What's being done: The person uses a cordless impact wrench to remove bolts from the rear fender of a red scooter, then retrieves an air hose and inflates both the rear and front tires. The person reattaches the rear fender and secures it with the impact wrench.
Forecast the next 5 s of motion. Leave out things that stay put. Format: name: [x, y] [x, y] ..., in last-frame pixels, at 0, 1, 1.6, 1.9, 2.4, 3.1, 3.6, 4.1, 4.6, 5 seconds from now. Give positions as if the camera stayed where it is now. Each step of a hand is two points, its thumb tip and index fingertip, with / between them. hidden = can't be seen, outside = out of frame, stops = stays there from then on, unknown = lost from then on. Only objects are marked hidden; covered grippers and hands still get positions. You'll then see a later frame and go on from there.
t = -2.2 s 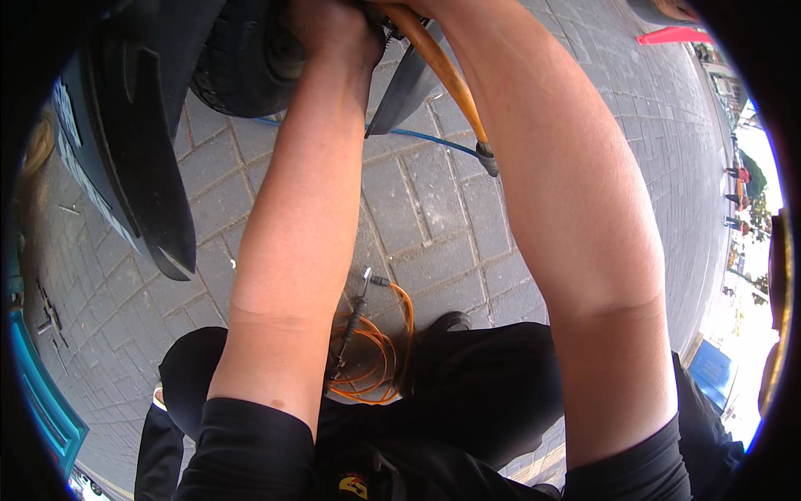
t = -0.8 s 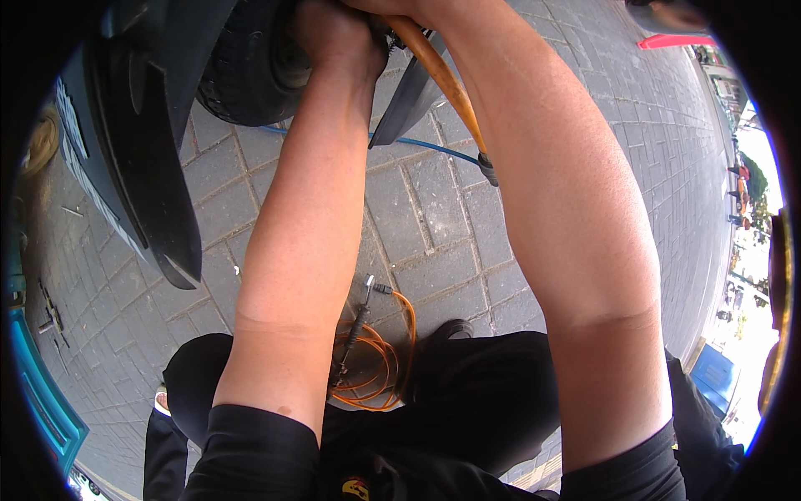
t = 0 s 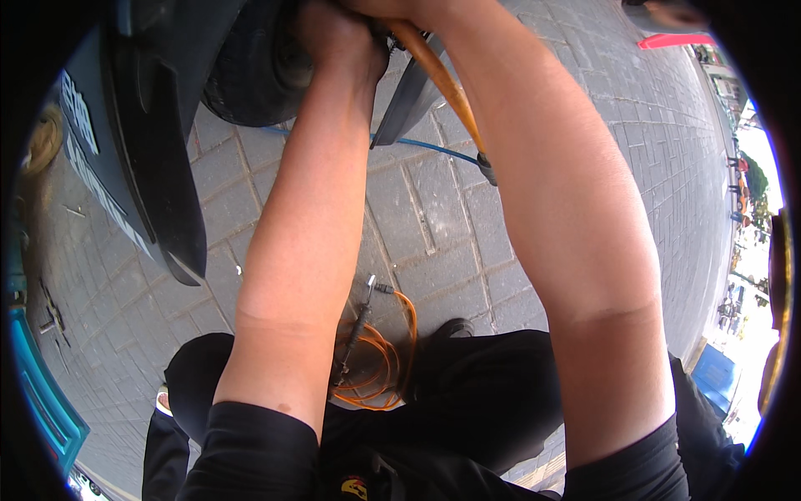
blue air hose with orange inflator end: [442, 76] [538, 225] [556, 289] [567, 278] [480, 344] [469, 319] hidden hidden [491, 61] [405, 302]
left hand: outside outside [180, 26]/[184, 40] [192, 76]/[199, 71] [269, 53]/[214, 29] [255, 106]/[258, 78] [223, 76]/[218, 69] [232, 83]/[235, 79] [273, 116]/[285, 111] [369, 189]/[398, 192]
right hand: outside [505, 188]/[519, 194] [599, 250]/[589, 261] [598, 221]/[594, 233] [443, 372]/[438, 350] unknown

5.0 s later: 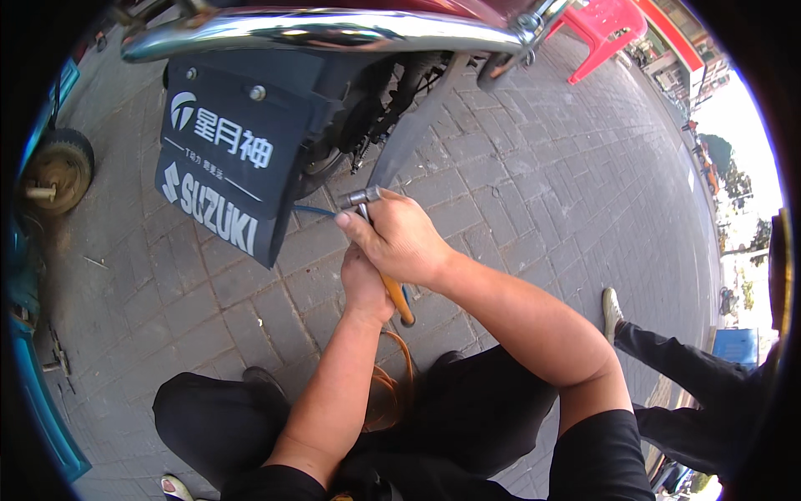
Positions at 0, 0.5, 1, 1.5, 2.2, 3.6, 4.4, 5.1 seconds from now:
blue air hose with orange inflator end: [393, 288] [378, 272] [305, 263] [301, 238] [307, 257] [283, 264] [276, 266] [277, 272]
left hand: [363, 230]/[381, 230] [349, 214]/[379, 217] [262, 226]/[266, 227] [245, 193]/[245, 187] [234, 204]/[238, 194] [226, 227]/[231, 224] [233, 221]/[239, 223] [241, 227]/[241, 228]
right hand: [340, 220]/[370, 230] [376, 234]/[368, 225] [358, 212]/[350, 205] [321, 154]/[322, 147] [321, 137]/[325, 125] [322, 137]/[320, 133] [302, 167]/[308, 144] [311, 133]/[314, 130]

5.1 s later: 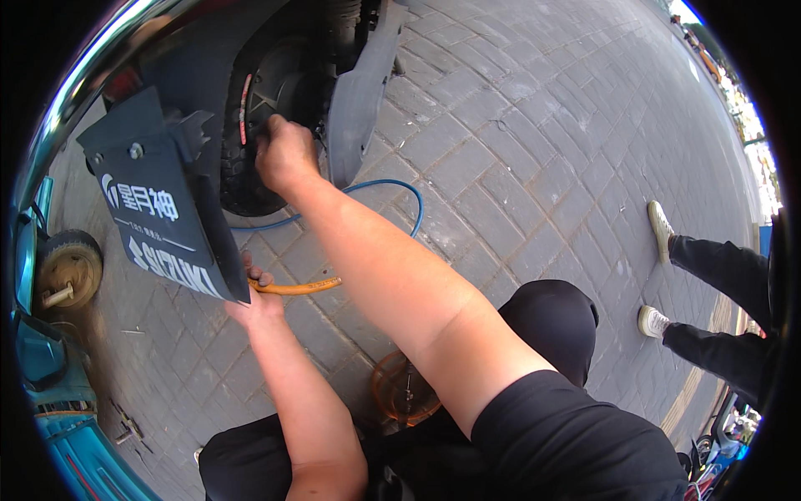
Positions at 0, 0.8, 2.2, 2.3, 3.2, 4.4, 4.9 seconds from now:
blue air hose with orange inflator end: [285, 289] [298, 284] [295, 285] [296, 283] [295, 294] [301, 289] [303, 299]
coiled orange hose with black-handled air chuck: [403, 388] [403, 388] [403, 388] [403, 388] [405, 384] [384, 373] [380, 383]
left hand: [233, 259]/[235, 259] [239, 259]/[240, 265] [240, 261]/[239, 261] [239, 262]/[240, 262] [241, 278]/[245, 275] [246, 264]/[250, 262] [252, 264]/[255, 266]
right hand: [263, 138]/[266, 134] [263, 131]/[271, 117] [274, 127]/[274, 119] [276, 148]/[280, 135] [418, 379]/[446, 349] [396, 351]/[419, 338] [348, 366]/[351, 327]

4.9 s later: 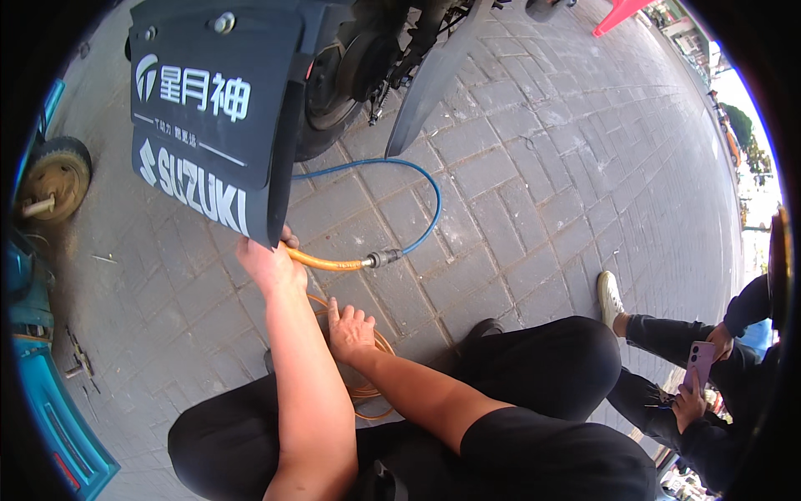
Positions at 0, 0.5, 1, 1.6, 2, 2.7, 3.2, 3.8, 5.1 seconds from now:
blue air hose with orange inflator end: [310, 261] [359, 200] [363, 277] [341, 252] [346, 250] [347, 249] [270, 307] hidden hidden
coiled orange hose with black-handled air chuck: [365, 363] [353, 388] [299, 340] [278, 347] [283, 346] [288, 338] [301, 391] hidden hidden
left hand: [265, 210]/[267, 214] [336, 119]/[339, 132] [327, 213]/[333, 222] [309, 191]/[316, 203] [309, 189]/[314, 199] [306, 193]/[314, 204] [226, 255]/[229, 269] unknown
right hand: [328, 339]/[338, 300] [326, 331]/[327, 318] [318, 354]/[330, 326] [316, 353]/[321, 311] [316, 349]/[329, 320] [311, 336]/[328, 311] [345, 384]/[350, 359] [140, 456]/[149, 422] unknown

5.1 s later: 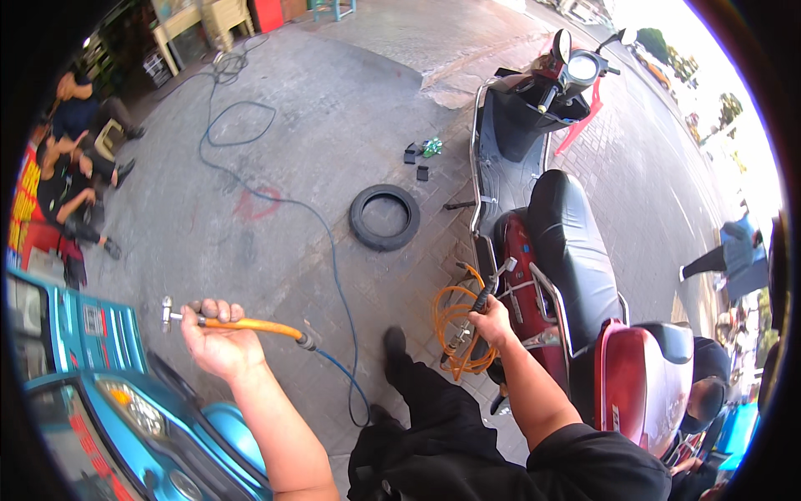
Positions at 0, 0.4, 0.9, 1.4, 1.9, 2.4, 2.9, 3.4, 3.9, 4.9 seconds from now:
blue air hose with orange inflator end: [257, 324] [333, 119] [355, 66] [375, 35] [409, 40] [437, 36] [451, 40] [452, 43] [481, 56] [461, 46]
coiled orange hose with black-handled air chuck: [466, 326] [468, 269] [452, 203] [416, 139] [423, 104] [425, 82] [401, 88] [372, 94] [380, 86] [393, 85]
left hand: [182, 309]/[196, 312] [285, 95]/[296, 98] [335, 54]/[342, 55] [364, 26]/[369, 27] [409, 35]/[411, 37] [442, 35]/[442, 35] [467, 43]/[463, 43] [468, 48]/[464, 46] [488, 60]/[484, 57] [474, 52]/[471, 50]
right hand: [470, 316]/[475, 310] [465, 264]/[472, 261] [452, 195]/[464, 199] [418, 135]/[429, 140] [427, 101]/[435, 107] [434, 82]/[439, 88] [412, 89]/[416, 97] [380, 96]/[377, 102] [385, 90]/[381, 92] [398, 86]/[396, 92]

